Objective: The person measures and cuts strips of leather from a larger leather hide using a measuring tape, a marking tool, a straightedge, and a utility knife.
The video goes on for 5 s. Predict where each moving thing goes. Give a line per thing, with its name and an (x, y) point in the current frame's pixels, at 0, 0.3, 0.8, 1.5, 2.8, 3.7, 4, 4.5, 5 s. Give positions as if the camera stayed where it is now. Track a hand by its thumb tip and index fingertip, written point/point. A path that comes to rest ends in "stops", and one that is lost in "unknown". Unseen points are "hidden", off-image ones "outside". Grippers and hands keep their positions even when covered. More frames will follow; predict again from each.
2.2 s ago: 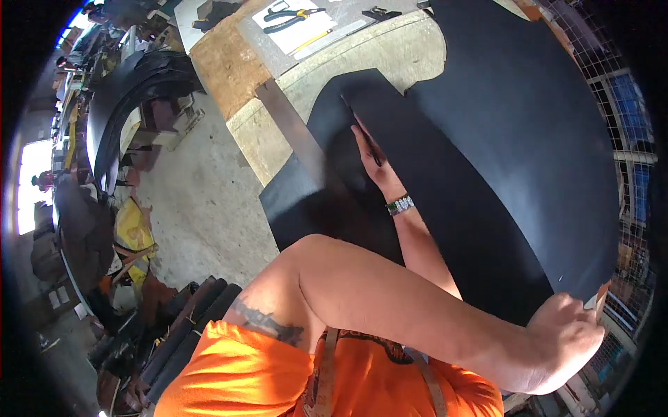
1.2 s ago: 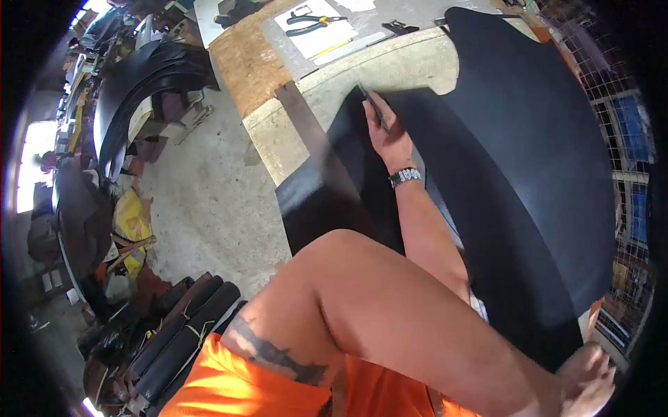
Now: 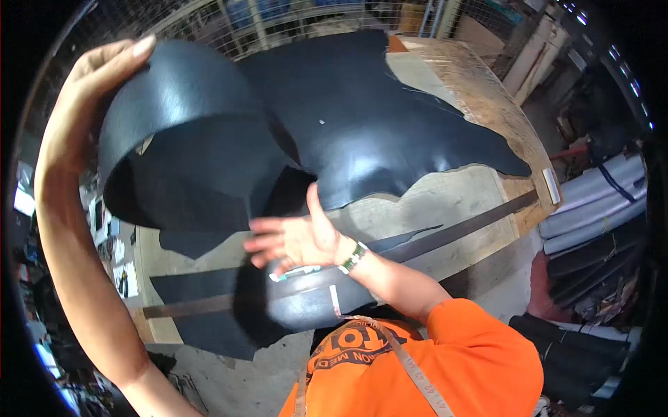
long black leather strip: (177, 99) (249, 85) (318, 76) hidden hidden hidden hidden hidden hidden
tapered black leather offcut: (250, 313) (250, 313) (250, 313) (258, 302) (290, 378) outside outside outside hidden
left hand: (150, 44)/(144, 71) (218, 66)/(187, 77) (205, 145)/(185, 144) (200, 308)/(183, 315) outside outside unknown
right hand: (317, 184)/(258, 228) (407, 51)/(399, 49) outside (289, 265)/(284, 248) (381, 329)/(387, 341) outside (105, 406)/(105, 404) (144, 404)/(145, 403) outside

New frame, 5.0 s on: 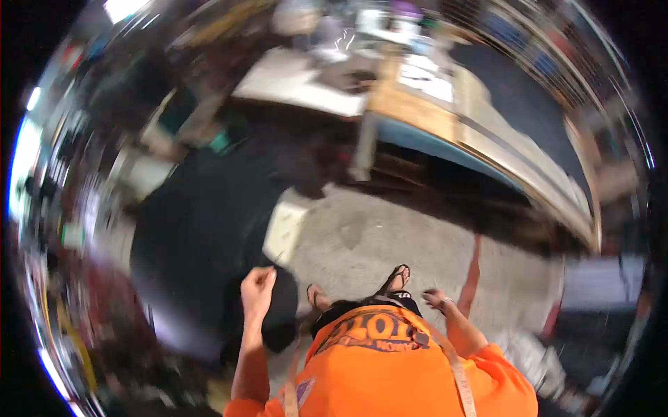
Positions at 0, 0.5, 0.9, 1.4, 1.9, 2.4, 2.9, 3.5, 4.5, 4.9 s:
long black leather strip: hidden hidden hidden (521, 122) (521, 122) (521, 122) (521, 122) (549, 176) (601, 209) (594, 226)
blue utility knife: (577, 196) (577, 196) (577, 196) (577, 196) (574, 192) (573, 193) hidden hidden (587, 185) (587, 185)
left hand: (274, 274)/(272, 271) (477, 258)/(471, 253) (524, 235)/(519, 233) (564, 185)/(561, 184) (570, 178)/(568, 178) (562, 143)/(561, 144) (561, 145)/(560, 134) (573, 172)/(570, 159) (581, 177)/(575, 178) (595, 174)/(591, 174)
right hand: (421, 295)/(423, 294) (443, 292)/(439, 292) (480, 275)/(474, 275) (564, 252)/(562, 254) (579, 193)/(580, 189) (578, 194)/(579, 191) (595, 190)/(596, 190) (591, 184)/(592, 183) (617, 207)/(615, 210) (615, 245)/(613, 246)

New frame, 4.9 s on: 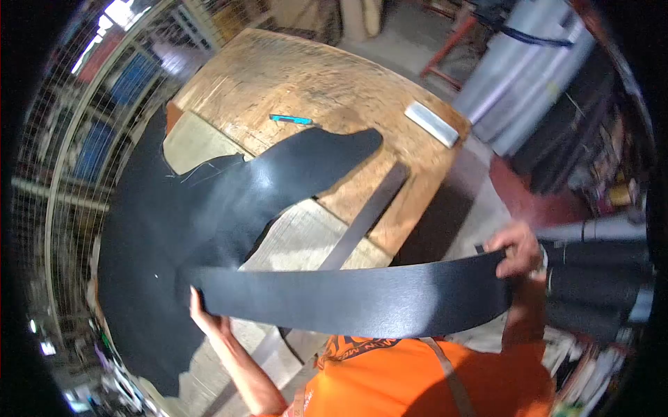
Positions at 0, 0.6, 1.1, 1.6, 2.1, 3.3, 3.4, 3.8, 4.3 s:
large black leather hide: (172, 240) (172, 240) (172, 240) (172, 240) (172, 240) (172, 240) (172, 240) (172, 240) (180, 261)
long black leather strip: (360, 300) (327, 85) (334, 107) (129, 316) stops
gray sharpening stone: (431, 123) hidden hidden (425, 116) (418, 102) (420, 111) stops
left hand: (189, 288)/(199, 277) (273, 57)/(266, 64) (373, 350)/(373, 352) (358, 361)/(353, 361) (475, 186)/(465, 158) (515, 362)/(433, 305) outside/(324, 406) (223, 372)/(226, 365) (175, 368)/(186, 363)
right hand: (497, 279)/(493, 259) (422, 99)/(415, 85) (396, 108)/(390, 103) (432, 130)/(439, 113) (427, 115)/(431, 97) (298, 124)/(305, 117) (302, 117)/(308, 111) (296, 202)/(299, 204) (260, 187)/(260, 203)

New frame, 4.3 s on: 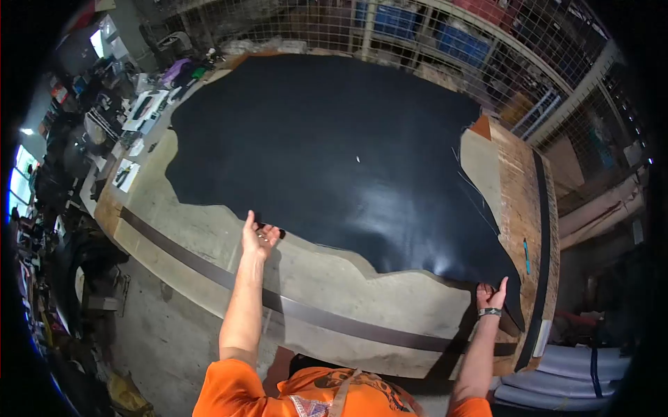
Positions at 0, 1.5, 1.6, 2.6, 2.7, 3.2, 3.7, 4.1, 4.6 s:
large black leather hide: (339, 162) (315, 169) (316, 171) (331, 199) (328, 196) (322, 194) (319, 167) (323, 174) (321, 197)
left hand: (251, 210)/(263, 221) (173, 188)/(178, 186) (176, 204)/(171, 185) (172, 187)/(175, 187) (165, 186)/(168, 191) (180, 199)/(186, 203) (194, 197)/(196, 204) (185, 205)/(187, 211) (165, 223)/(164, 231)
right hand: (506, 276)/(495, 279) (490, 293)/(490, 309) (478, 286)/(474, 290) (466, 311)/(460, 313) (464, 304)/(458, 306) (454, 303)/(450, 306) (449, 298)/(444, 304) (451, 306)/(452, 314) (464, 336)/(465, 347)

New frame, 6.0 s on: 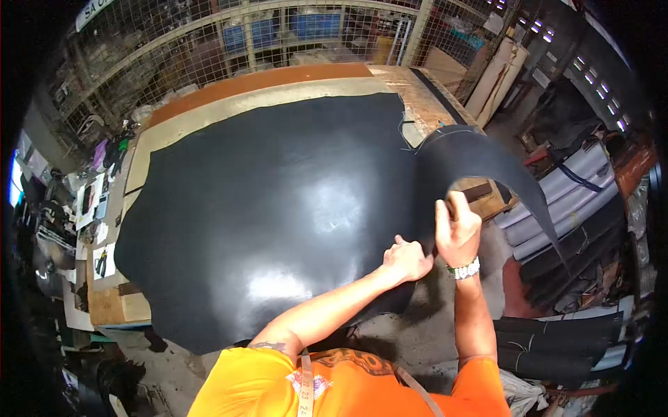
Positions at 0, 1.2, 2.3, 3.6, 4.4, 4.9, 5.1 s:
large black leather hide: (287, 214) (410, 338) (366, 309) (282, 199) (275, 198) (303, 194) (282, 199)
left hand: (432, 257)/(413, 256) outside/(454, 15) unknown
right hand: (442, 203)/(447, 200) (440, 353)/(455, 346) unknown

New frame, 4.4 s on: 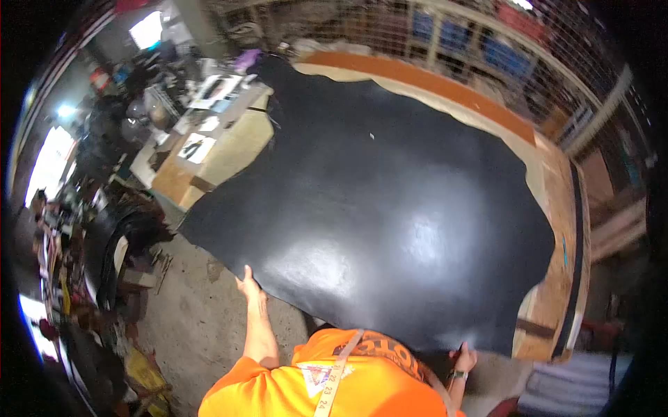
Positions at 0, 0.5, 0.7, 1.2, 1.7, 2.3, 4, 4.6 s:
large black leather hide: (376, 208) (404, 222) (379, 217) (385, 208) (380, 197) (415, 222) (469, 228) (452, 243)
blue utility knife: (565, 250) (565, 250) (565, 250) (565, 250) (565, 250) (565, 250) (565, 250) (545, 258)
left hand: (246, 265)/(237, 263) (245, 258)/(244, 258) (249, 234)/(244, 232) (236, 225)/(229, 224) (250, 235)/(244, 232) (250, 237)/(247, 242) (365, 302)/(350, 308) (402, 351)/(403, 356)
right hand: (466, 339)/(463, 347) (477, 337)/(474, 341) (477, 336)/(474, 332) (469, 331)/(471, 329) (478, 328)/(473, 322) (479, 330)/(475, 337) (559, 253)/(560, 256) (584, 251)/(589, 252)

